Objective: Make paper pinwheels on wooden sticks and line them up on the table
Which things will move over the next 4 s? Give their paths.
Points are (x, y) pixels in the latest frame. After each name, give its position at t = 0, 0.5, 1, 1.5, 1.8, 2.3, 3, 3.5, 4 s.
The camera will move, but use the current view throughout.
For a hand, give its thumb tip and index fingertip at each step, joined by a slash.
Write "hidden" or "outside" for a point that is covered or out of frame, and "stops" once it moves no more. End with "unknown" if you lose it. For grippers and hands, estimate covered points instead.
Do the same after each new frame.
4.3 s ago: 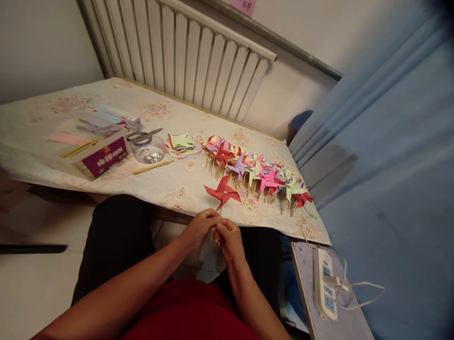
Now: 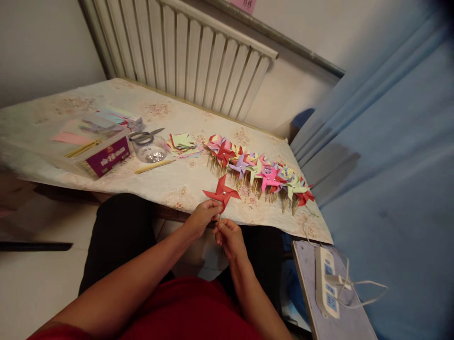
red paper pinwheel: (223, 193) (223, 192) (223, 193) (221, 190) (216, 183) (215, 168) (208, 163) stops
thin wooden stick: (219, 214) (220, 215) (220, 215) (219, 213) (215, 202) (211, 184) (205, 178) stops
left hand: (224, 208)/(220, 210) (224, 210)/(219, 212) (224, 211)/(219, 214) (223, 206)/(218, 211) (219, 197)/(214, 201) (214, 181)/(210, 184) (208, 174)/(205, 178) stops
right hand: (219, 222)/(218, 226) (219, 223)/(218, 227) (219, 221)/(219, 227) (223, 218)/(219, 223) (223, 217)/(222, 220) (220, 196)/(219, 198) (210, 186)/(206, 187) stops

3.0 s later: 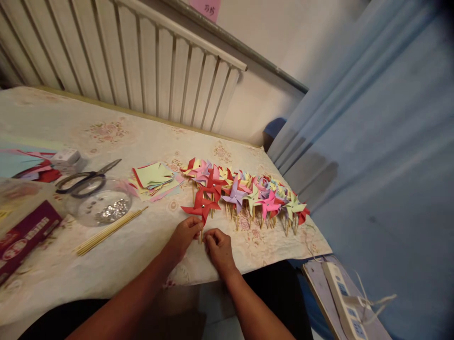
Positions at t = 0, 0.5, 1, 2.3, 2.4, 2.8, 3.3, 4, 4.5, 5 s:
right hand: (208, 237)/(204, 240) (208, 238)/(202, 242) (208, 239)/(202, 241) (225, 248)/(219, 247) (225, 247)/(219, 247) (223, 246)/(216, 245) (199, 237)/(197, 237) stops

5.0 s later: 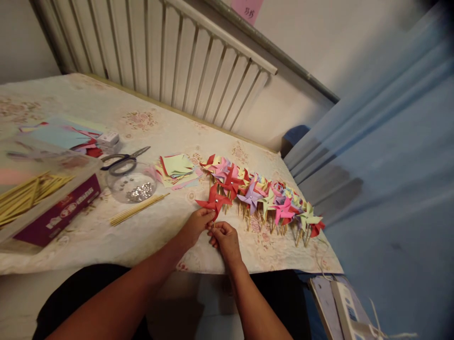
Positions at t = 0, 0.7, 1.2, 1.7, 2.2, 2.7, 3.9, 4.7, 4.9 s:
left hand: (218, 213)/(213, 218) (218, 214)/(214, 219) (217, 217)/(213, 219) (217, 213)/(213, 221) (219, 215)/(214, 221) (218, 215)/(213, 221) (217, 218)/(214, 219) (200, 198)/(199, 204) (201, 196)/(202, 205)

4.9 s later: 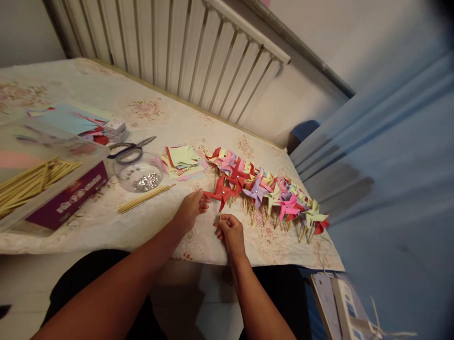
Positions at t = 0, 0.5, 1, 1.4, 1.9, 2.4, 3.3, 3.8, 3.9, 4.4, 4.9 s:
left hand: (207, 188)/(207, 197) (221, 206)/(217, 213) (221, 210)/(216, 215) (219, 211)/(216, 214) (218, 207)/(214, 211) (218, 204)/(213, 209) (220, 209)/(215, 211) stops

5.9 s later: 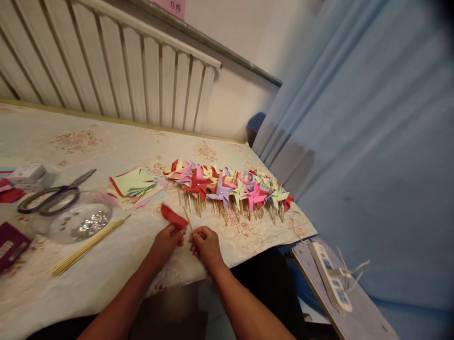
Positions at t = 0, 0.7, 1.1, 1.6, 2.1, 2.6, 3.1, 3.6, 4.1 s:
red paper pinwheel: (174, 216) (166, 238) (168, 241) (164, 246) (165, 227) (176, 219) (167, 225) stops
left hand: (187, 231)/(184, 232) (189, 249)/(189, 254) (193, 258)/(192, 265) (195, 282)/(195, 286) (190, 279)/(187, 284) (165, 227)/(162, 231) (171, 228)/(172, 223) stops
right hand: (192, 236)/(192, 236) (192, 236)/(192, 238) (198, 234)/(197, 236) (175, 250)/(164, 237) (171, 230)/(165, 227) (179, 217)/(182, 216) (171, 225)/(173, 222) (173, 225)/(176, 222) (173, 226)/(179, 229)

